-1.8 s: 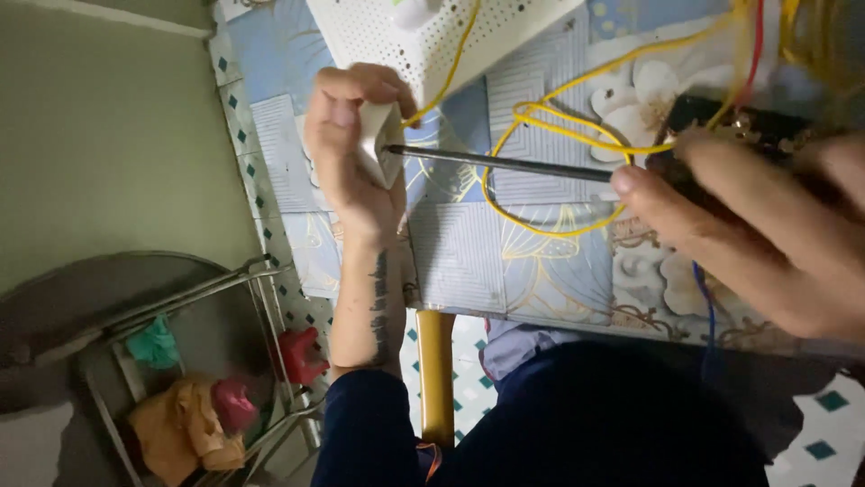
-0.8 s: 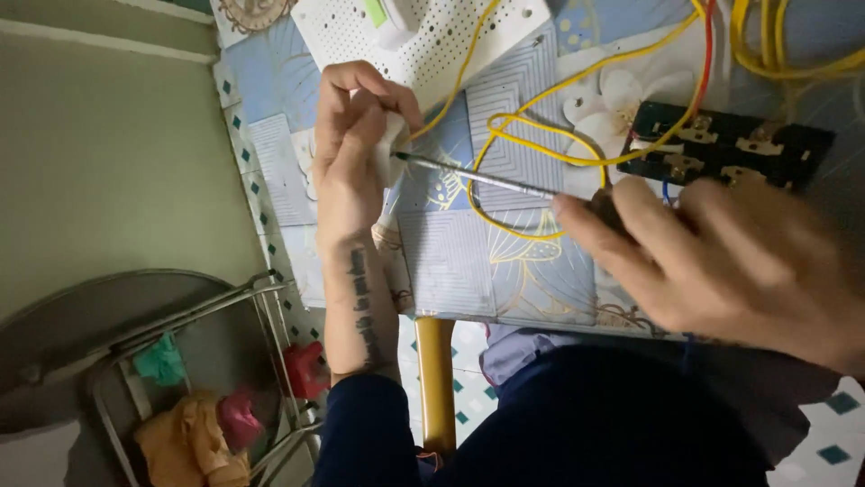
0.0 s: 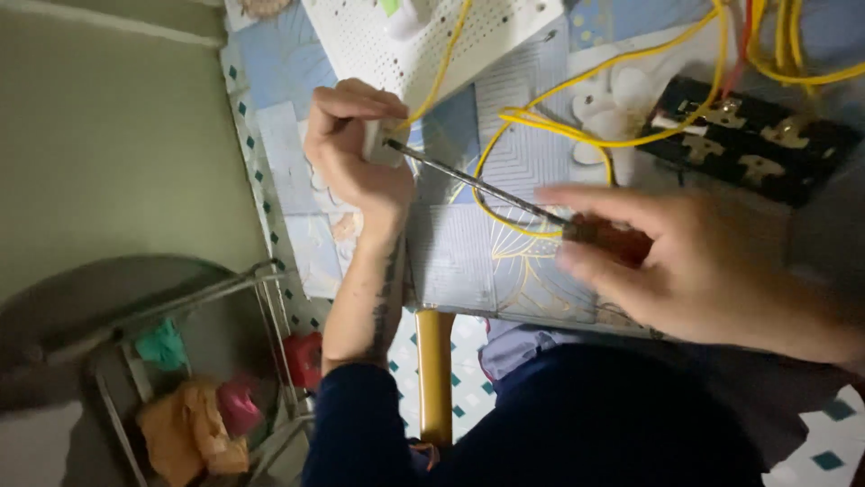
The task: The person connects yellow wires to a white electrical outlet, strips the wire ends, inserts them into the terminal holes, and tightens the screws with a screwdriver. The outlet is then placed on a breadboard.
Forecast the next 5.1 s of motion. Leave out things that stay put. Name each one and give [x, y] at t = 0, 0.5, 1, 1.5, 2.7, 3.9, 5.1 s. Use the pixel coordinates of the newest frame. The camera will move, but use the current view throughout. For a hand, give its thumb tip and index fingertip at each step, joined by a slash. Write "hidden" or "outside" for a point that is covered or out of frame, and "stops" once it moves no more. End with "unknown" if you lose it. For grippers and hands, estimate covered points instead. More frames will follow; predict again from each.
small white switch box: [384, 142] [380, 173] [391, 165] [410, 171] [564, 187] [562, 185] [563, 171]
screwdriver with black and red handle: [541, 214] [534, 220] [590, 194] [654, 77] [688, 86] [671, 79] [670, 66]
long yellow wire: [511, 116] [511, 116] [511, 116] [516, 107] [515, 111] [516, 108] [533, 98]
left hand: [356, 128]/[378, 123] [374, 145]/[394, 152] [358, 148]/[390, 146] [349, 116]/[396, 121] [521, 211]/[521, 165] [524, 212]/[506, 178] [517, 195]/[489, 160]
right hand: [566, 265]/[544, 203] [603, 243]/[559, 214] [617, 237]/[605, 173] [664, 167]/[675, 121] [610, 189]/[654, 155] [602, 198]/[624, 137] [604, 189]/[626, 137]

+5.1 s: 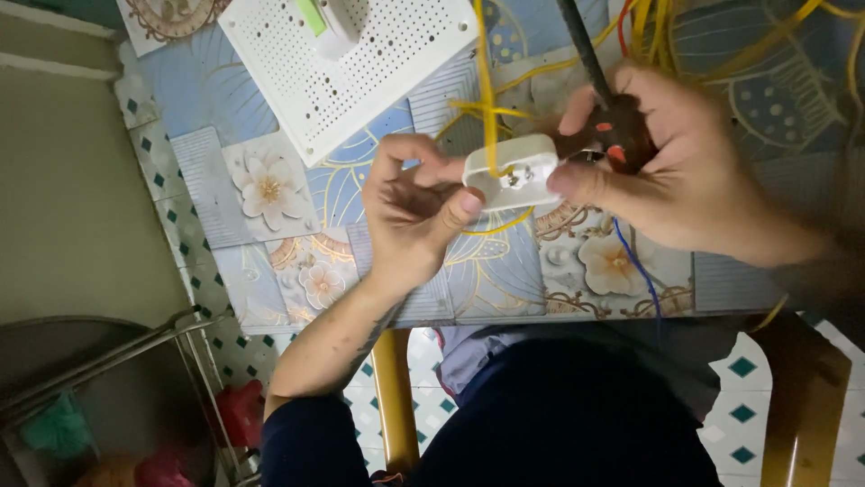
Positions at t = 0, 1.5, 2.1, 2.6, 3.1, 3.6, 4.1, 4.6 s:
screwdriver with black and red handle: [595, 74] [592, 81] [579, 83] [598, 71] [599, 68] [588, 70] [578, 74] [596, 65]
long yellow wire: [476, 108] [479, 102] [479, 106] [480, 103] [485, 102] [484, 99] stops
left hand: [473, 198]/[442, 168] [481, 206]/[439, 173] [484, 206]/[437, 165] [486, 207]/[437, 171] [489, 208]/[438, 165] [487, 203]/[435, 168] [483, 194]/[428, 172] [481, 192]/[429, 170]
right hand: [550, 187]/[564, 139] [552, 192]/[573, 167] [555, 187]/[573, 168] [555, 179]/[580, 163] [558, 178]/[581, 160] [556, 178]/[587, 166] [555, 183]/[583, 172] [553, 184]/[583, 173]

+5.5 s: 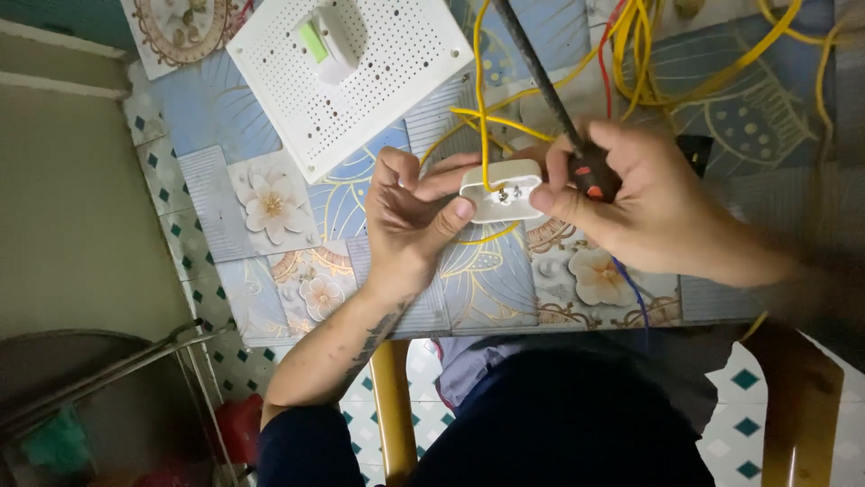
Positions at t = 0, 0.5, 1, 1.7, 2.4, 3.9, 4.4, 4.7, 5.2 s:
small white switch box: [503, 192] [502, 188] [506, 192] [504, 192] [515, 196] hidden [705, 30] outside outside
screwdriver with black and red handle: [551, 95] [562, 90] [589, 90] [581, 92] [585, 94] outside outside outside outside
long yellow wire: [472, 114] [473, 111] [472, 114] [471, 122] [476, 121] [299, 130] [379, 237] [430, 174] [424, 189]
left hand: [467, 203]/[419, 188] [469, 207]/[439, 190] [470, 218]/[430, 195] [469, 220]/[426, 198] [478, 217]/[433, 185] unknown
right hand: [537, 198]/[558, 192] [535, 191]/[560, 182] [543, 201]/[572, 181] [544, 204]/[570, 190] [546, 197]/[576, 186] outside [682, 70]/[806, 11] outside outside

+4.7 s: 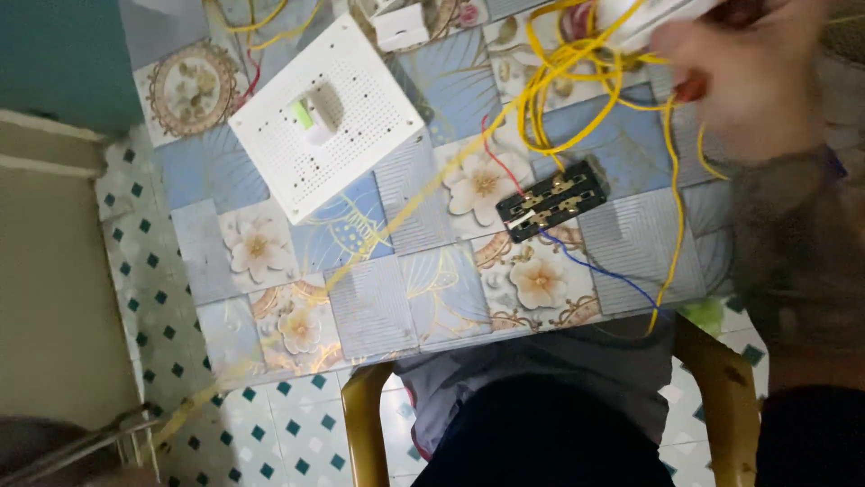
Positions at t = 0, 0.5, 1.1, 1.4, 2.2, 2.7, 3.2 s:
small white switch box: [655, 16] outside [549, 129] [318, 153] [391, 208] [420, 257] [420, 257]
screwdriver with black and red handle: [723, 27] [731, 57] [640, 61] [629, 37] [652, 11] outside [601, 83]
long yellow wire: [392, 216] [388, 234] [412, 200] [391, 219] [281, 247] [347, 190] [347, 190]
white perforated board with green switch: [326, 119] [326, 119] [326, 119] [326, 119] [326, 119] [321, 106] [345, 120]
right hand: [658, 48]/[698, 41] [711, 2]/[725, 53] [566, 154]/[595, 119] [554, 119]/[580, 107] [663, 46]/[655, 4] [615, 33]/[606, 24] [631, 125]/[643, 79]

